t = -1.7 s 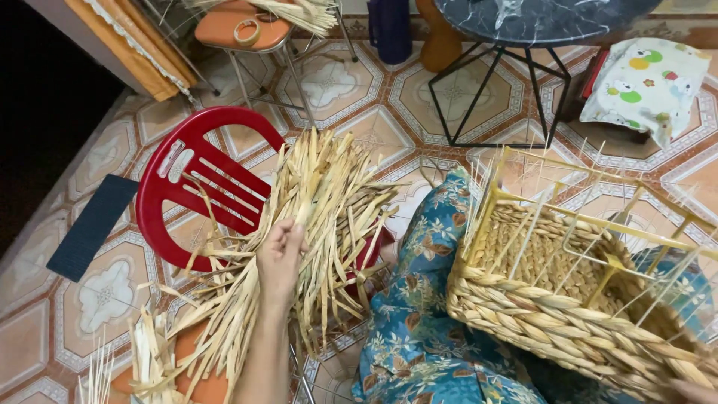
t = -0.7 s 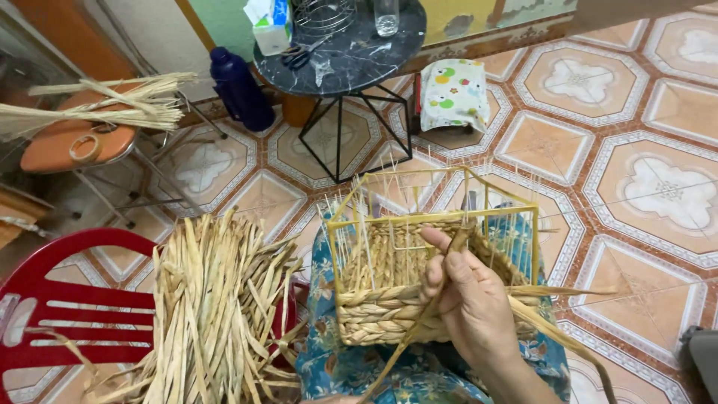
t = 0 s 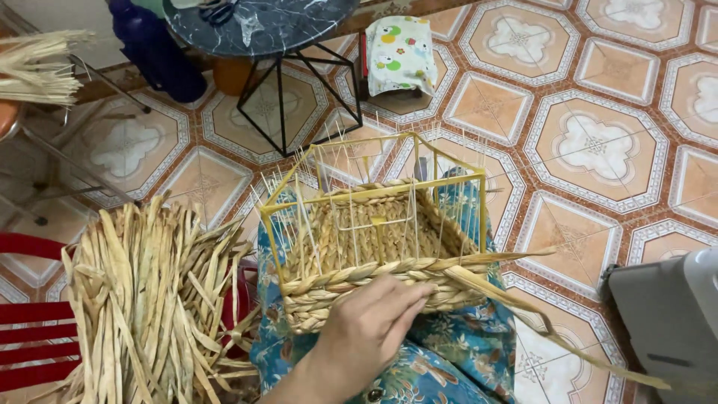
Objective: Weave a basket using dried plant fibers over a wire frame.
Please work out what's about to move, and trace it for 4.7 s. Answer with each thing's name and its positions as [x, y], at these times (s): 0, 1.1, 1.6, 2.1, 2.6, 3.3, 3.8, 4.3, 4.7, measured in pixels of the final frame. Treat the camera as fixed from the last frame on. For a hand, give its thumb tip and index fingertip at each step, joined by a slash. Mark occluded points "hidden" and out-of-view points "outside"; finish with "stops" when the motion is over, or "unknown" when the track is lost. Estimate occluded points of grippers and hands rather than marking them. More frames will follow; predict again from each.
dried plant fiber strand: [527, 312] [575, 282] [504, 285] [533, 287] [506, 285] [488, 284] [481, 282] [500, 296] [507, 303]
left hand: [418, 309]/[427, 287] [451, 275]/[449, 264] [474, 279]/[472, 267] [471, 272]/[461, 269] [468, 273]/[460, 271] [473, 282]/[463, 280] [468, 277]/[460, 274] [471, 267]/[463, 271] [466, 267]/[464, 248]
right hand: [648, 294]/[627, 276] [462, 273]/[471, 259] [528, 303]/[525, 283] [551, 282]/[549, 264] [511, 267]/[516, 245] [485, 251]/[489, 231] [482, 255]/[478, 241] [488, 244]/[478, 230] [503, 251]/[491, 247]

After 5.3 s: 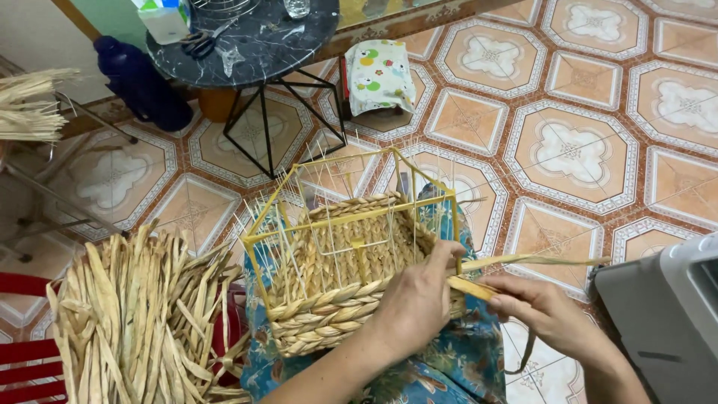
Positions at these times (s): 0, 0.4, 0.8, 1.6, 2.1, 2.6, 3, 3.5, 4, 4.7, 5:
woven basket on yellow wire frame: [357, 256] [358, 258] [333, 254] [386, 219] [354, 229] [330, 233] [315, 232] [312, 233] [320, 235] [310, 227] [322, 225]
dried plant fiber strand: [482, 293] [477, 259] [464, 207] [390, 235] [352, 268] [333, 266] [319, 220] [306, 244] [346, 252] hidden hidden
left hand: [443, 273]/[456, 249] [472, 278]/[459, 256] [448, 237]/[442, 224] [257, 237]/[258, 212] [249, 260]/[245, 248] [242, 261]/[243, 249] [249, 247]/[251, 243] [252, 248]/[261, 240] [258, 254]/[265, 247] [263, 245]/[266, 245] [262, 245]/[271, 245]
right hand: [497, 299]/[480, 283] [479, 256]/[466, 248] [473, 243]/[472, 217] [508, 225]/[505, 213] [453, 251]/[460, 220] [273, 245]/[265, 230] [292, 242]/[287, 249] [280, 257]/[262, 242] [300, 256]/[290, 253] [269, 259]/[248, 237] [303, 243]/[300, 234]

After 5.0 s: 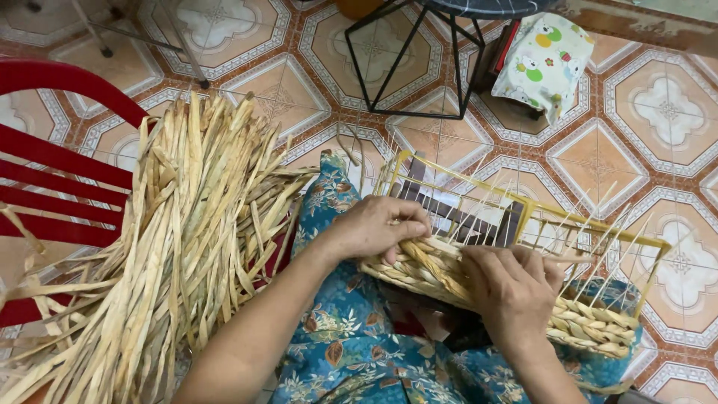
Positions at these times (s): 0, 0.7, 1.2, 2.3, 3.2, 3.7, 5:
left hand: [423, 234]/[426, 236] [425, 224]/[422, 213] [430, 240]/[419, 237] [442, 232]/[441, 237] [452, 258]/[447, 242] [439, 234]/[436, 229] [463, 259]/[460, 255]
right hand: [467, 259]/[472, 248] [435, 269]/[436, 250] [457, 274]/[454, 244] [489, 270]/[494, 257] [509, 272]/[506, 255] [466, 249]/[462, 239] [509, 280]/[511, 269]

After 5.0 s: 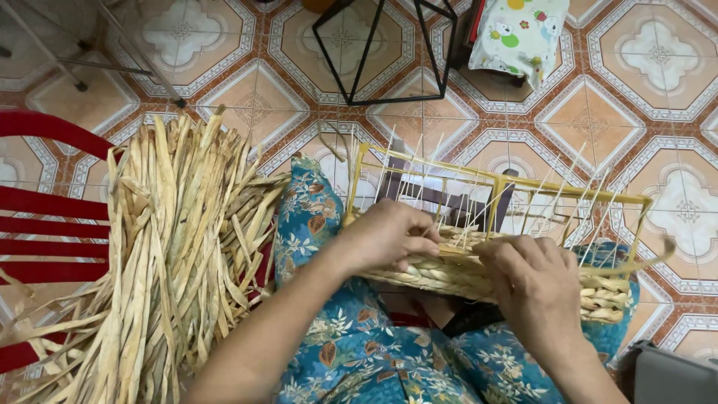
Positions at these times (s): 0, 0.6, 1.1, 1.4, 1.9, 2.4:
left hand: [438, 243]/[435, 240] [420, 225]/[422, 223] [440, 233]/[446, 233] [434, 218]/[434, 220] [445, 241]/[447, 202] [436, 236]/[432, 231]
right hand: [484, 260]/[484, 248] [477, 223]/[471, 221] [492, 264]/[496, 244] [529, 289]/[540, 281] [493, 267]/[493, 252] [462, 240]/[461, 225]

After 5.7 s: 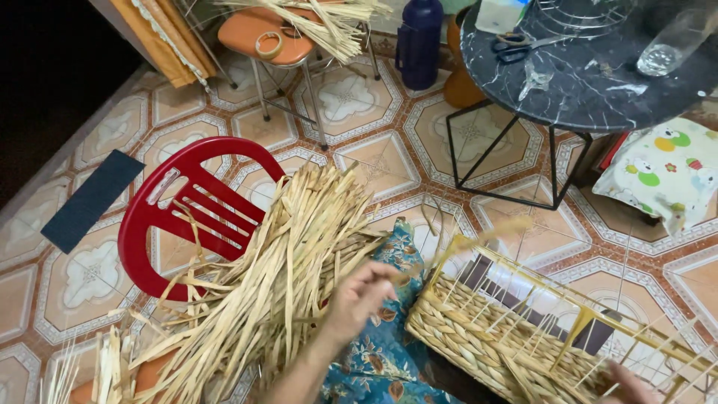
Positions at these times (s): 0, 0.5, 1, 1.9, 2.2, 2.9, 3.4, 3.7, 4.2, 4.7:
woven basket on yellow wire frame: [561, 337] [568, 360] [577, 365] [570, 362] [570, 363] [569, 364] [568, 362] [572, 359] stops
long dried plant fiber strand: [460, 247] outside outside outside outside [677, 397] outside outside outside hidden
left hand: [389, 287]/[397, 280] [468, 382]/[477, 371] [518, 361]/[520, 341] [512, 362]/[520, 347] [520, 348]/[516, 333] [530, 360]/[523, 356] [526, 354]/[524, 353] [533, 358]/[531, 357] [532, 347]/[532, 340] [553, 377]/[557, 360]

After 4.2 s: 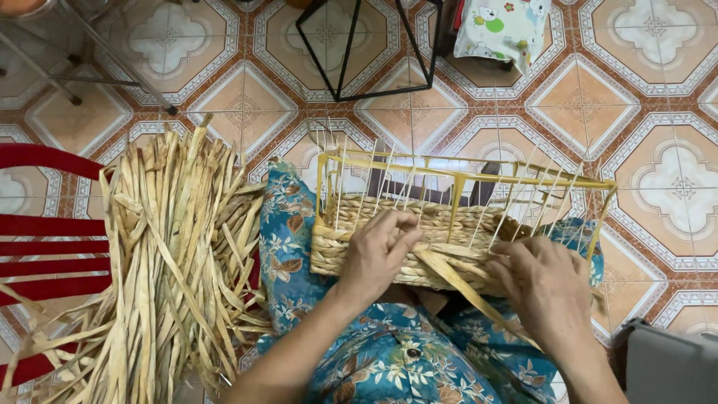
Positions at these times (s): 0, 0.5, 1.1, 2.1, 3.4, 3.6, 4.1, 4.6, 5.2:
left hand: [421, 236]/[421, 229] [444, 255]/[446, 236] [444, 259]/[435, 252] [446, 251]/[444, 258] [342, 231]/[342, 222] [339, 231]/[340, 222] [338, 229]/[341, 221] [402, 243]/[414, 237] [443, 265]/[466, 244]
right hand: [490, 269]/[501, 259] [471, 271]/[467, 253] [448, 241]/[455, 226] [471, 258]/[478, 253] [514, 262]/[506, 261] [521, 268]/[515, 259] [602, 293]/[596, 298] [569, 322]/[557, 314] [487, 297]/[496, 287]

